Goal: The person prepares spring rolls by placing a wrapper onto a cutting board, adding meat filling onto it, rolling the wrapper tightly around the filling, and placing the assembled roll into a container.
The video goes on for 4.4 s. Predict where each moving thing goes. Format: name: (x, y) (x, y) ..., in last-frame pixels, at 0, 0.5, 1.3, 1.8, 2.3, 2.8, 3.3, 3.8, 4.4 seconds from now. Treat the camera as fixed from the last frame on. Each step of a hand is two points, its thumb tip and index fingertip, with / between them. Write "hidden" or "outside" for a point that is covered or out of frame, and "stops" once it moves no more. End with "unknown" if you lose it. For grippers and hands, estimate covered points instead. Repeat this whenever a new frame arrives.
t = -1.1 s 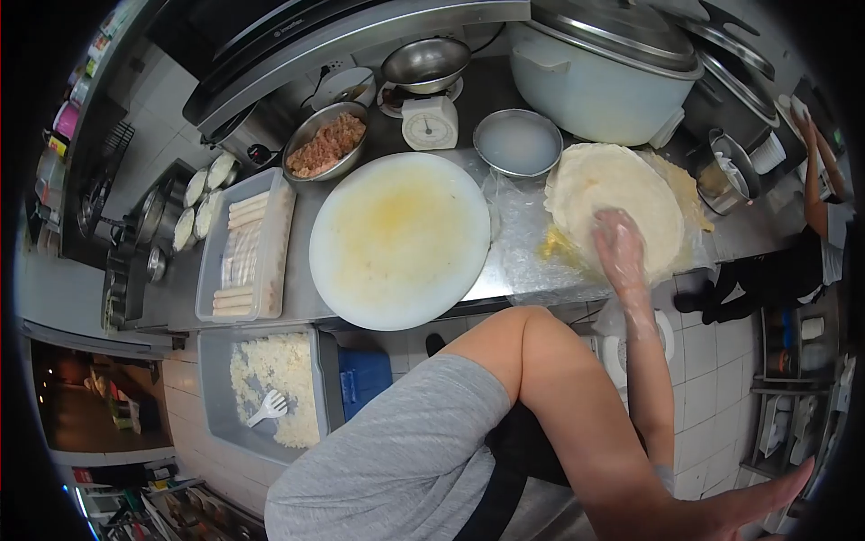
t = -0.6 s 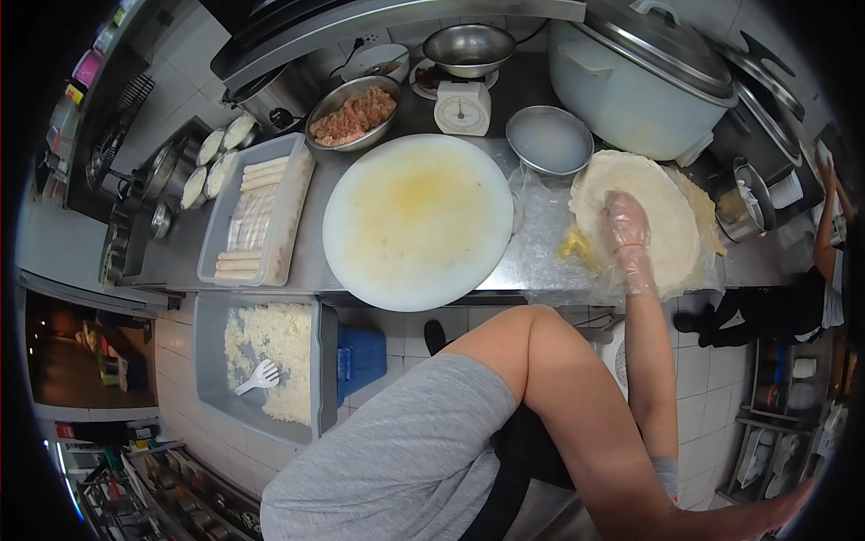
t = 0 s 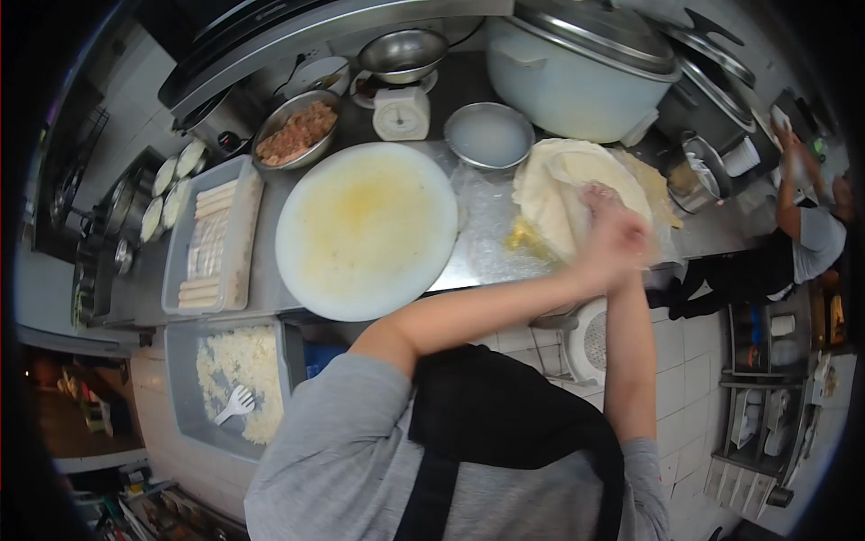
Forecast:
thin round spring roll wrapper: (592, 193) (588, 204) (638, 199) (637, 199) (700, 266) (540, 227) (354, 218) (356, 214) (362, 219)
left hand: (645, 239)/(642, 227) (546, 200)/(535, 185) (581, 212)/(575, 160) (605, 206)/(591, 168) unknown
right hand: (583, 190)/(583, 197) (624, 184)/(616, 183) (687, 218)/(675, 204) (659, 194)/(657, 192) (741, 271)/(736, 263) (636, 188)/(612, 162) (415, 182)/(413, 177) (420, 184)/(423, 178) (424, 199)/(429, 183)

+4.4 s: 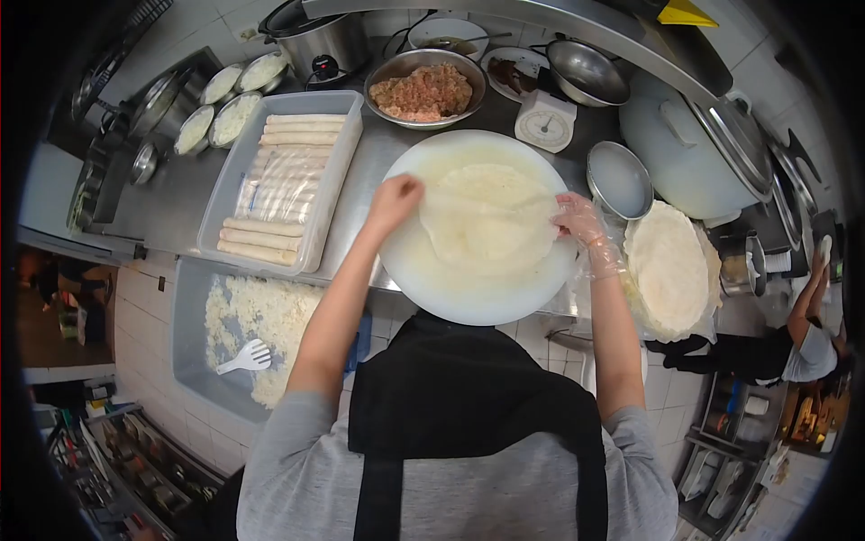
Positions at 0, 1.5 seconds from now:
left hand: (423, 191)/(418, 191) (410, 190)/(408, 169)
right hand: (550, 217)/(553, 201) (537, 186)/(543, 182)

